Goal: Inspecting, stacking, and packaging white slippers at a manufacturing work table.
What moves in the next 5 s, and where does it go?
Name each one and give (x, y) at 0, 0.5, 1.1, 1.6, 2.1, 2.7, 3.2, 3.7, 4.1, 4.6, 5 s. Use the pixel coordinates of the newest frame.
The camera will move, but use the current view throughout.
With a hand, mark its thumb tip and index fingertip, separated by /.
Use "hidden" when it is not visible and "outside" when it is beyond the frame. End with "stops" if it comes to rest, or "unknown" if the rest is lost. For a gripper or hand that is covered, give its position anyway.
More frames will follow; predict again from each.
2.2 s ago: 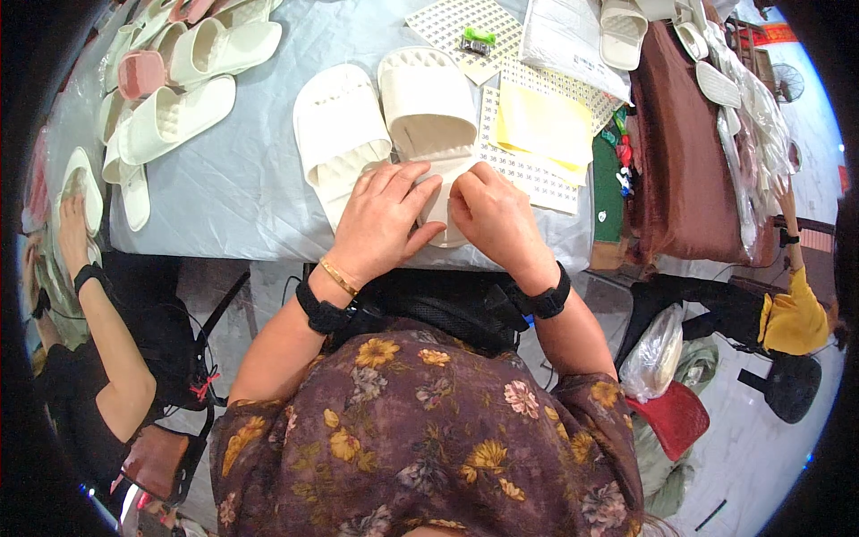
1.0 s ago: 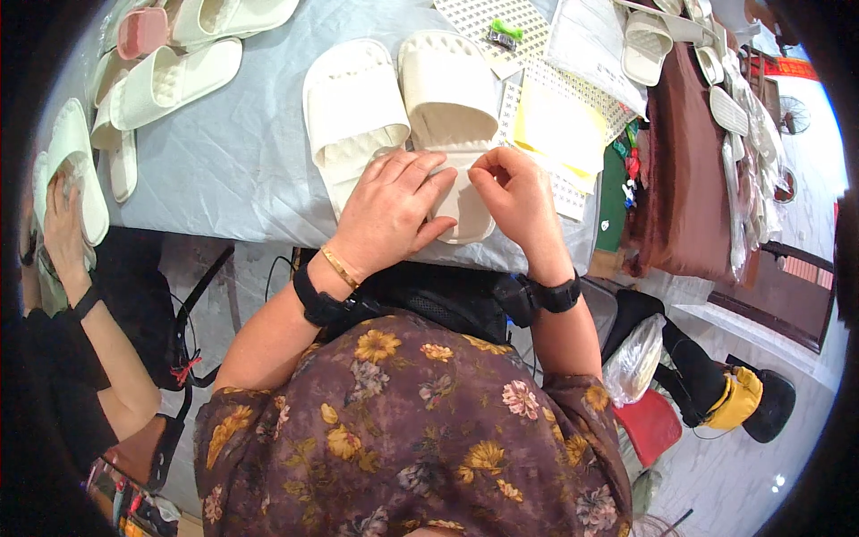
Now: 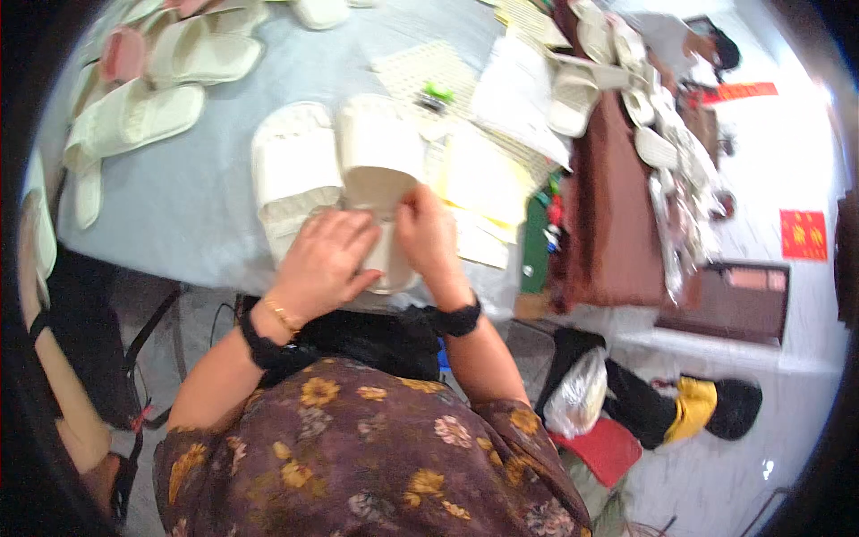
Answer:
white slipper: (295, 175) (305, 181) (265, 171) outside (155, 19) stops
white slipper: (381, 172) (391, 188) (351, 193) outside (241, 28) stops
white slipper: (572, 102) (572, 102) (572, 102) (572, 102) (572, 102) (565, 99) (621, 92) (386, 220) (375, 276) (375, 245) (375, 245)
white slipper: (591, 70) (591, 70) (591, 70) (591, 70) (591, 70) (591, 70) (654, 99) (341, 124) (318, 180) (324, 192) (379, 192)
left hand: (375, 273)/(375, 228) (358, 243)/(353, 219) (350, 219)/(320, 179) (208, 30)/outside (318, 231)/(311, 197) (322, 232)/(312, 201) (325, 231)/(314, 196) (254, 171)/(293, 140) (285, 207)/(294, 178) (294, 209)/(264, 138) (340, 250)/(343, 213)
right hand: (397, 208)/(406, 201) (452, 212)/(455, 204) (699, 450)/(704, 439) unknown

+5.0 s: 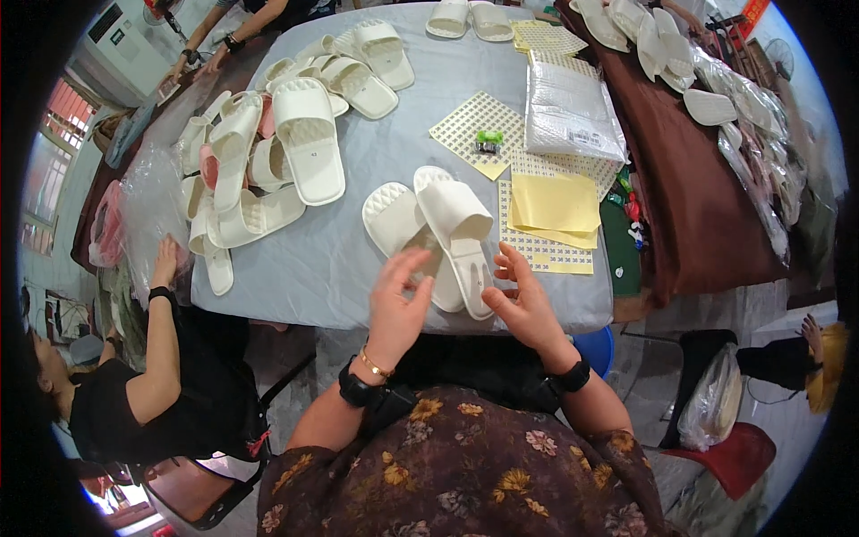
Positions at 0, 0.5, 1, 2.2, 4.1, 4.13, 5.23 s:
white slipper: (397, 226) (401, 271) (380, 280) (383, 241) stops
white slipper: (456, 235) (465, 226) (421, 230) (446, 225) (457, 228) stops
left hand: (434, 287)/(432, 258) (382, 250)/(376, 210) (362, 264)/(356, 224) (452, 296)/(461, 264) (456, 296)/(456, 258) stops
right hand: (482, 294)/(503, 246) (498, 265)/(498, 240) (437, 313)/(458, 254) (474, 279)/(469, 268) (480, 263)/(481, 258) (481, 260)/(481, 255) (476, 240)/(477, 231)

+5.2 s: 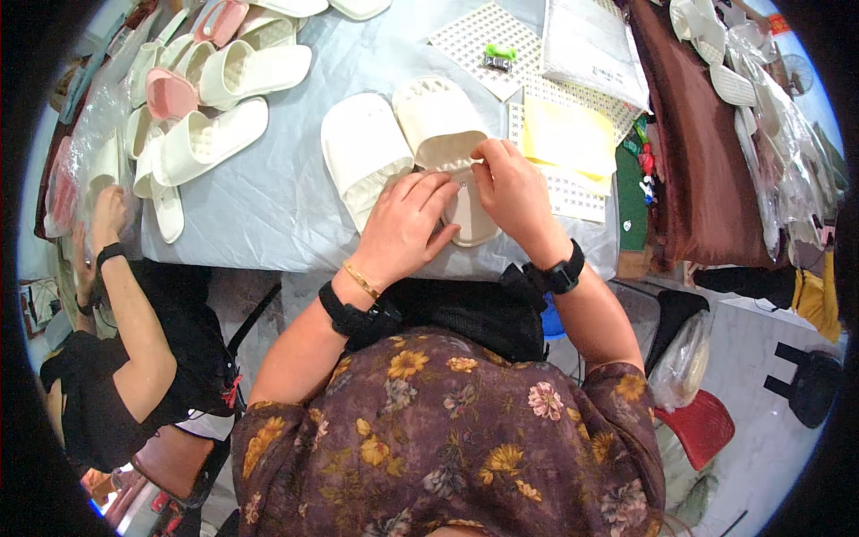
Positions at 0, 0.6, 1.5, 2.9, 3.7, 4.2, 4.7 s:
white slipper: (365, 156) (365, 156) (357, 163) (169, 65) stops
white slipper: (446, 145) (420, 152) (409, 153) (208, 65) stops
white slipper: hidden hidden hidden (685, 12) (685, 12) (685, 12) (706, 63)
left hand: (451, 227)/(455, 183) (448, 224)/(458, 187) (422, 210)/(407, 179) (389, 184)/(367, 145) (413, 209)/(388, 177) (430, 221)/(401, 190) (435, 207)/(413, 173)
right hand: (478, 168)/(481, 159) (485, 196)/(489, 192) (482, 193)/(484, 192) (543, 176)/(541, 172) (663, 56)/(664, 52) (656, 44)/(676, 38) (754, 72)/(761, 61)

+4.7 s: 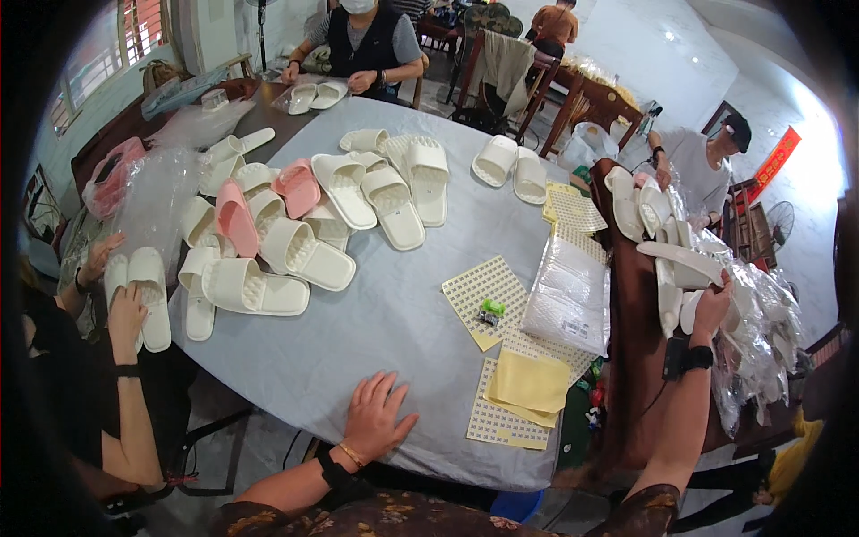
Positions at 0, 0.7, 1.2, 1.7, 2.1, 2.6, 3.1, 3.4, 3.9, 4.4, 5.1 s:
white slipper: (682, 263) (554, 367) (537, 398) (447, 390) (443, 385) (443, 373) (445, 367) (449, 371) (444, 389) stops
white slipper: (667, 298) (450, 466) (406, 412) (391, 378) (386, 366) stops
left hand: (413, 416)/(403, 387) (449, 473)/(418, 412) (379, 427)/(381, 391) (381, 371)/(365, 337) (426, 442)/(435, 418) (431, 440)/(436, 407) (439, 444)/(440, 409) (436, 444)/(439, 410) (428, 444)/(431, 409) stops
right hand: (714, 287)/(723, 272) (648, 370)/(668, 357) (584, 395)/(604, 382) (461, 345)/(471, 312) (449, 381)/(459, 354) (449, 421)/(450, 417) (452, 418)/(456, 415) (442, 434)/(446, 427) (548, 439)/(551, 437) (543, 437)/(547, 437) (537, 384)/(540, 381)

